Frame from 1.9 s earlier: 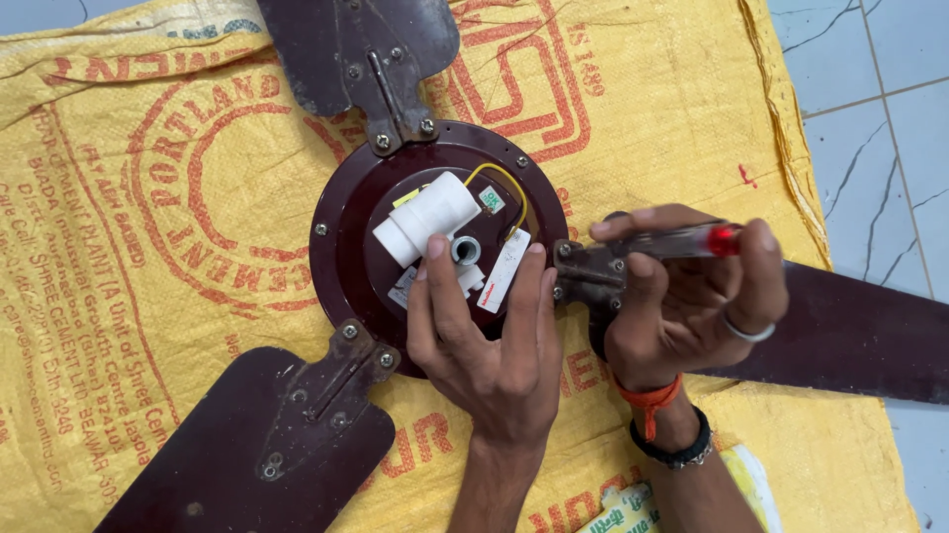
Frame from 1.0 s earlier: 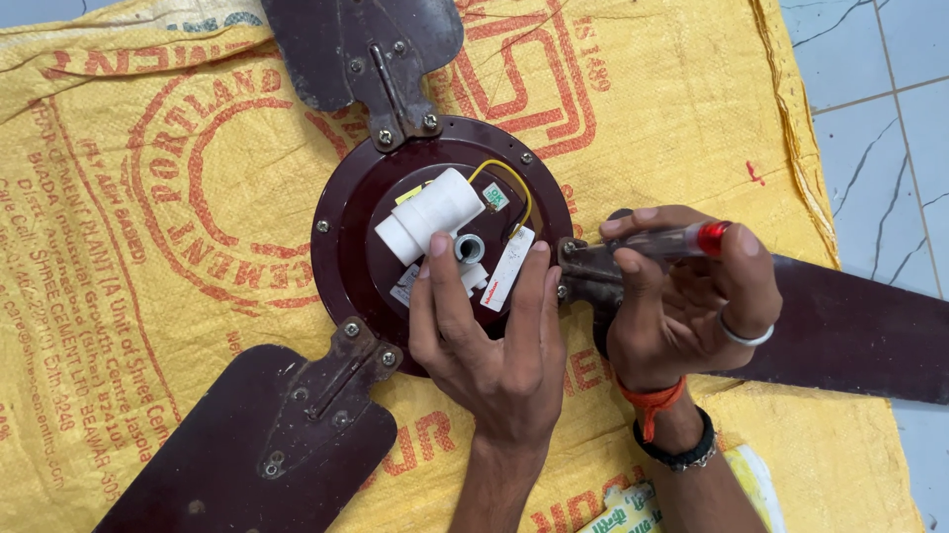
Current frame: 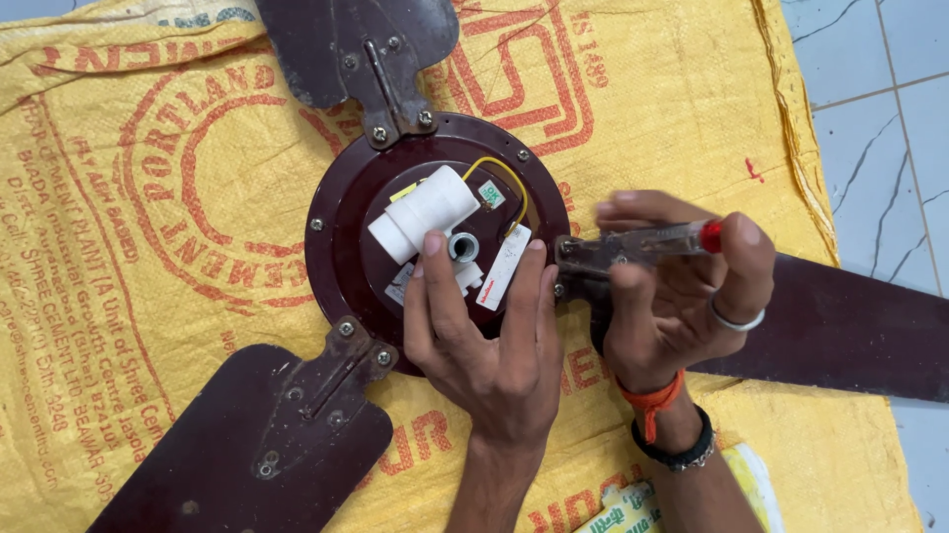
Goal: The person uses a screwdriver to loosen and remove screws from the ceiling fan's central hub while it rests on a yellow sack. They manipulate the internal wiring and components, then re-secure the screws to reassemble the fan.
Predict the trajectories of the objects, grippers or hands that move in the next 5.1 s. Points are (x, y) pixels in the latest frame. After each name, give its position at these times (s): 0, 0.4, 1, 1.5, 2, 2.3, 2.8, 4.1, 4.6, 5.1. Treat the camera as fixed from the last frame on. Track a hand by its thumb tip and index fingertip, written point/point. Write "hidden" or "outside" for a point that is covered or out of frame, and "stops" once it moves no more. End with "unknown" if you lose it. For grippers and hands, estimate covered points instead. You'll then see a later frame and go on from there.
clear screwdriver with red cap: (663, 241) (666, 243) (665, 251) (673, 244) (672, 253) (670, 255) (679, 258) (677, 251) (675, 259) (678, 260)
right hand: (635, 254)/(743, 227) (634, 261)/(740, 230) (620, 267)/(750, 238) (644, 241)/(768, 230) (648, 241)/(771, 222) (655, 255)/(767, 240) (654, 249)/(774, 247) (636, 248)/(759, 249) (646, 248)/(782, 245) (646, 248)/(779, 244)

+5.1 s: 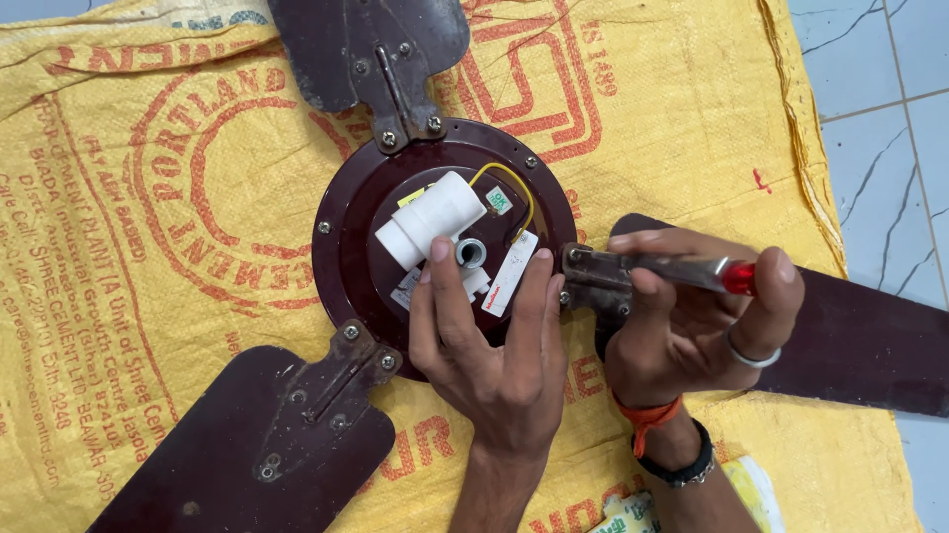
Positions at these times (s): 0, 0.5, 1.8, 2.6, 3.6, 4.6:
clear screwdriver with red cap: (687, 269) (700, 259) (680, 257) (661, 279) (680, 264) (668, 274)
right hand: (654, 256)/(789, 255) (659, 253)/(805, 241) (675, 248)/(735, 216) (638, 281)/(706, 246) (682, 262)/(746, 225) (647, 284)/(710, 237)

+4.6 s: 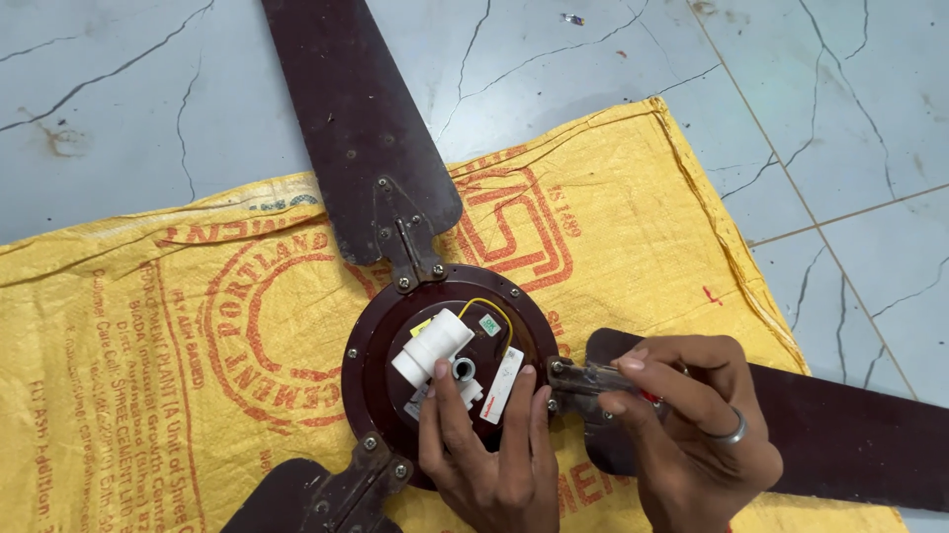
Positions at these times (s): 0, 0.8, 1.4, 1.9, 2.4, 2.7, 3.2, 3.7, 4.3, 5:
clear screwdriver with red cap: (608, 381) (621, 369) (679, 378) (585, 370) (579, 379) (586, 376) (603, 446) (688, 375) (646, 391) (602, 400)
left hand: (543, 400)/(526, 376) (544, 398)/(525, 375) (546, 392)/(527, 373) (538, 390)/(527, 375) (540, 389)/(526, 375) (541, 389)/(528, 377) (488, 393)/(501, 381) (504, 388)/(515, 377) (502, 389)/(514, 376) (519, 393)/(532, 384)
right hand: (598, 390)/(629, 351) (639, 377)/(658, 328) (667, 375)/(706, 336) (554, 371)/(564, 362) (559, 383)/(553, 358) (565, 372)/(565, 362) (563, 464)/(565, 442) (645, 373)/(639, 354) (690, 385)/(651, 403) (563, 395)/(601, 350)

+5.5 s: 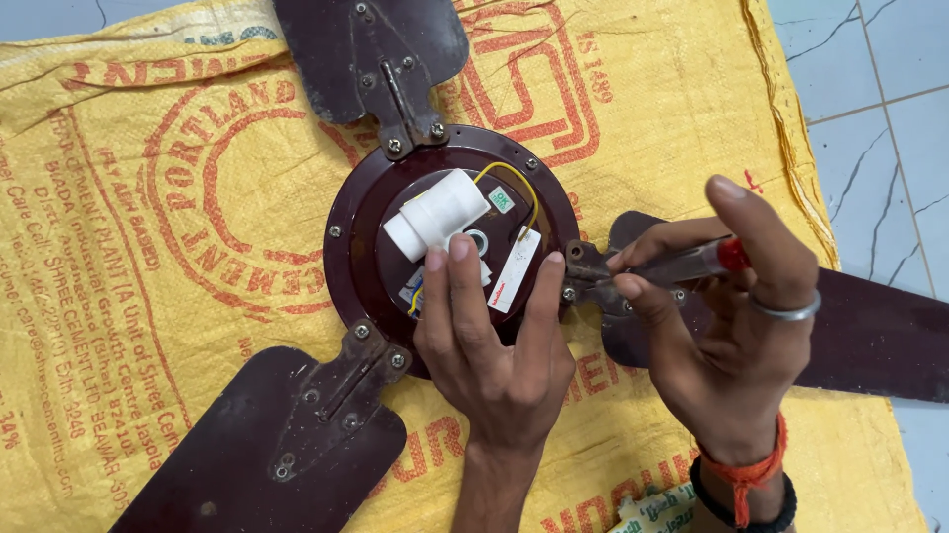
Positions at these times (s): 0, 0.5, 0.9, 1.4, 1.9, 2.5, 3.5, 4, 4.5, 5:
clear screwdriver with red cap: (678, 265) (652, 272) (631, 285) (636, 294) (638, 290) (640, 301) (631, 298) (622, 298) (642, 268) (670, 259)
right hand: (621, 276)/(723, 185) (606, 293)/(677, 201) (621, 292)/(633, 230) (621, 303)/(659, 248) (637, 310)/(651, 253) (620, 307)/(660, 243) (635, 302)/(665, 273) (644, 285)/(664, 269) (612, 268)/(655, 218) (624, 257)/(707, 210)

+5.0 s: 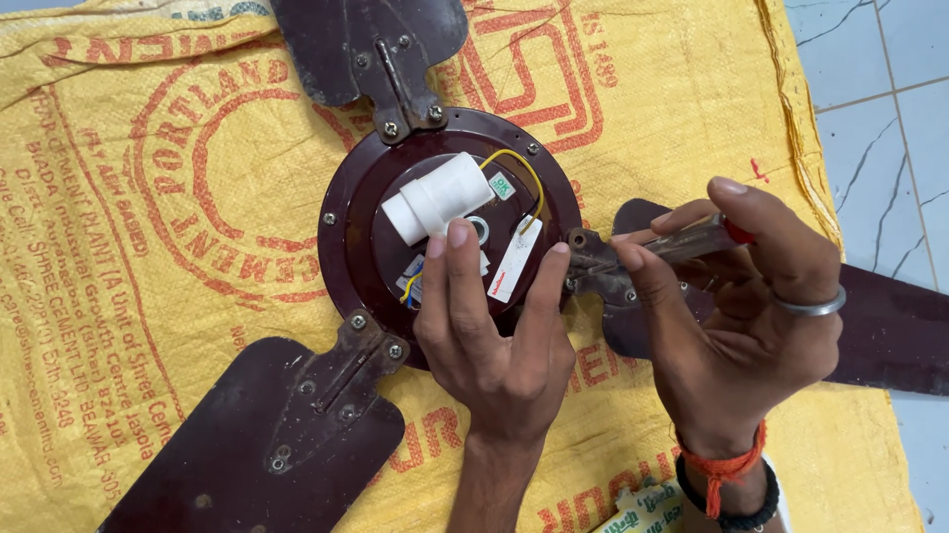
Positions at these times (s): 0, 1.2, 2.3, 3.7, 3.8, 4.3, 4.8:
clear screwdriver with red cap: (679, 246) (646, 276) (686, 261) (634, 282) (635, 279) (636, 283) (659, 277)
left hand: (536, 261)/(555, 250) (537, 266)/(557, 249) (540, 262)/(555, 252) (532, 265)/(554, 251) (538, 266)/(553, 252) (543, 265)/(556, 252) (553, 283)/(579, 263)
right hand: (630, 243)/(722, 195) (661, 278)/(678, 245) (650, 251)/(721, 205) (662, 283)/(675, 253) (654, 287)/(666, 253) (670, 294)/(663, 257) (688, 282)/(711, 232)

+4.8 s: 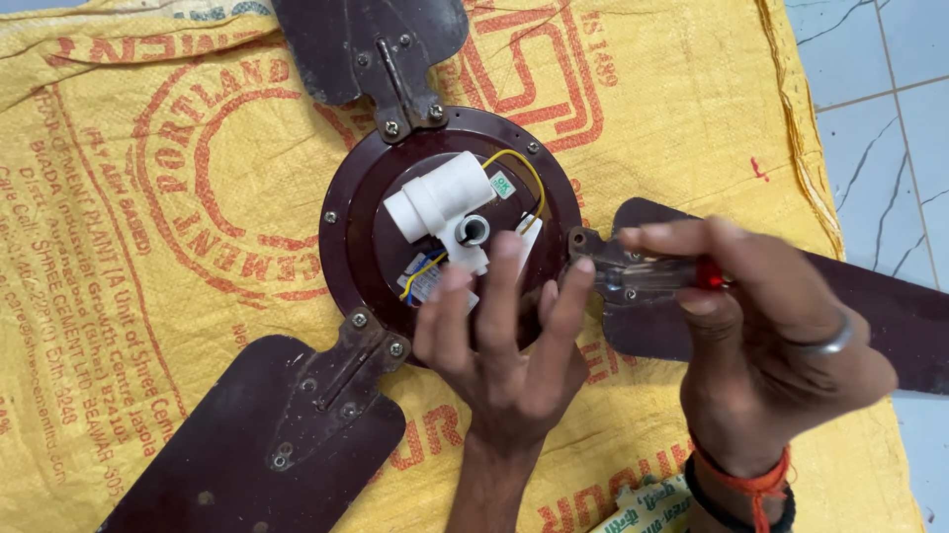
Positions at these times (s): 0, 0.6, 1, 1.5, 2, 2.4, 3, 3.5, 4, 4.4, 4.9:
clear screwdriver with red cap: (660, 275) (659, 282) (649, 264) (637, 260) (649, 262) (655, 260) (643, 260) (670, 242) (709, 222) (676, 206) (673, 214)
left hand: (556, 282)/(581, 261) (571, 278)/(580, 257) (575, 275)/(571, 261) (583, 277)/(566, 267) (592, 280)/(567, 267) stops
right hand: (689, 280)/(713, 230) (663, 288)/(724, 214) (604, 287)/(624, 265) (602, 283)/(596, 265) (627, 285)/(602, 268) (636, 289)/(607, 270) (625, 283)/(605, 263) (648, 265)/(648, 245) (689, 225)/(708, 205) (669, 217)/(664, 194) (678, 228)/(668, 209)

